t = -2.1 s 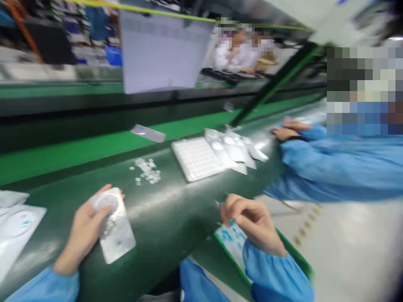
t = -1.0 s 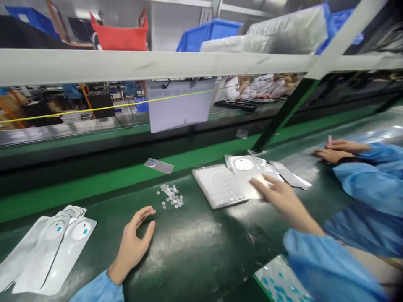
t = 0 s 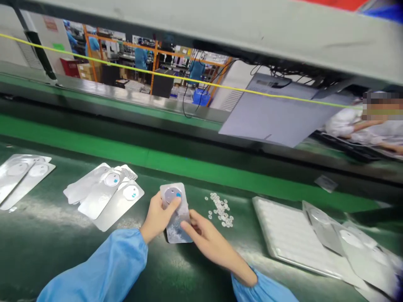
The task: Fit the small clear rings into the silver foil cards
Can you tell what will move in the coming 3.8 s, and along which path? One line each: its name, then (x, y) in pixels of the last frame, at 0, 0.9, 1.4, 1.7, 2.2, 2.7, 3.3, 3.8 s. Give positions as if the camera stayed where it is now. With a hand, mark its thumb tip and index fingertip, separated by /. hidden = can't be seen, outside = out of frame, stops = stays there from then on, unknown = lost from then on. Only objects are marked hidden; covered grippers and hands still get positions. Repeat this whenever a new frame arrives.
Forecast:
silver foil card: (176, 213) (192, 221) (193, 223) (192, 223) (193, 224) (194, 225) (198, 231) (202, 242)
left hand: (181, 197)/(177, 195) (194, 214)/(190, 224) (193, 215)/(188, 226) (193, 216)/(187, 227) (194, 216)/(189, 227) (193, 216)/(191, 224) (195, 216)/(192, 223) (198, 221)/(192, 232)
right hand: (180, 217)/(176, 215) (197, 220)/(188, 212) (197, 224)/(189, 217) (198, 222)/(189, 214) (196, 219)/(190, 211) (198, 218)/(194, 219) (246, 267)/(243, 261) (203, 227)/(195, 225)

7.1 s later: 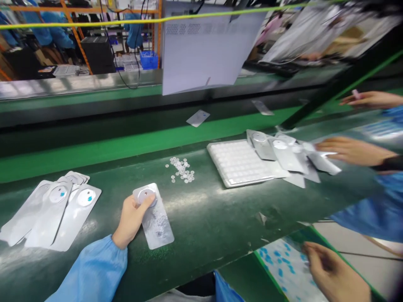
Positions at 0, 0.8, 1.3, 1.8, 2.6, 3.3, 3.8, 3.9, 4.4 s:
silver foil card: (154, 216) (295, 151) hidden hidden hidden hidden hidden hidden hidden
silver foil card: (198, 118) (198, 118) (198, 118) (147, 114) (132, 224) (142, 227) (144, 227) stops
left hand: (157, 195)/(157, 196) (156, 194)/(155, 183) (156, 198)/(159, 186) (156, 198)/(160, 187) (151, 197)/(154, 198) (157, 205)/(161, 198) (156, 205)/(159, 205) (156, 206)/(157, 207) (156, 206)/(159, 201)
right hand: (311, 249)/(307, 243) (309, 145)/(312, 149) (190, 123)/(195, 121) (167, 113)/(170, 113) (162, 198)/(156, 193) (159, 202)/(155, 199) (159, 200)/(157, 201) (159, 200)/(156, 201) (166, 200)/(160, 203)

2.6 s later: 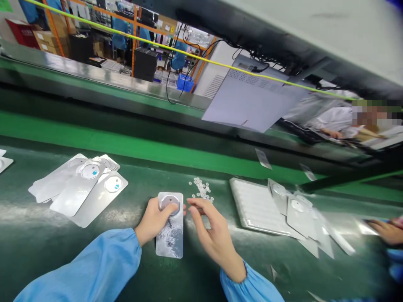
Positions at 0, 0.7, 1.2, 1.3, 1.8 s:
silver foil card: (170, 225) (173, 231) stops
left hand: (182, 205)/(180, 207) (182, 214)/(185, 210) (182, 214)/(182, 216) (180, 216)/(179, 216) (182, 215)/(183, 212)
right hand: (193, 210)/(186, 203) (186, 213)/(179, 208) (185, 211)/(180, 211) (185, 211)/(180, 211) (193, 213)/(187, 214)

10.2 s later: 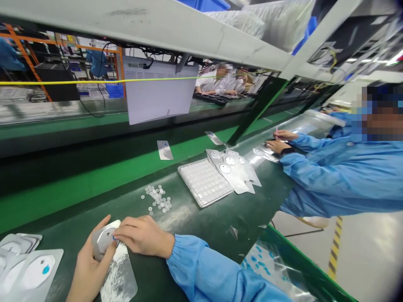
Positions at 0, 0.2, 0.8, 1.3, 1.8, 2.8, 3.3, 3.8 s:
silver foil card: (116, 264) (116, 270) (116, 270) (113, 270) (115, 272) (109, 266) (107, 264) (152, 259)
small blue-tabbed film: (115, 239) (116, 239) (117, 241) (117, 242) (117, 243) (189, 235) (319, 274) hidden
left hand: (117, 238)/(109, 219) (117, 240)/(111, 220) (118, 243)/(112, 219) (115, 242)/(106, 221) (115, 242)/(111, 218) (113, 234)/(102, 215) (111, 232)/(103, 214) (148, 226)/(139, 215)
right hand: (115, 238)/(114, 235) (118, 239)/(114, 240) (119, 238)/(116, 239) (113, 242)/(117, 242) (122, 238)/(119, 242) (187, 236)/(188, 243) (300, 261)/(297, 267) (214, 250)/(208, 233)

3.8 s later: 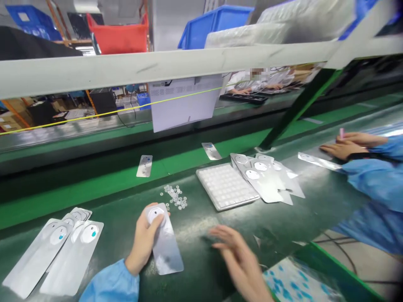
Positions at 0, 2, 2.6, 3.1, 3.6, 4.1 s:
silver foil card: (145, 166) (136, 229) (132, 234) (141, 242) (141, 230) (142, 230)
left hand: (162, 213)/(156, 205) (143, 215)/(144, 214) (138, 217)/(143, 219) (151, 228)/(155, 234) (153, 230)/(156, 240) (151, 229)/(155, 241)
right hand: (223, 245)/(219, 231) (136, 230)/(149, 234) (141, 239)/(154, 248) (149, 228)/(145, 221) (151, 229)/(147, 227) (148, 225)/(149, 230)

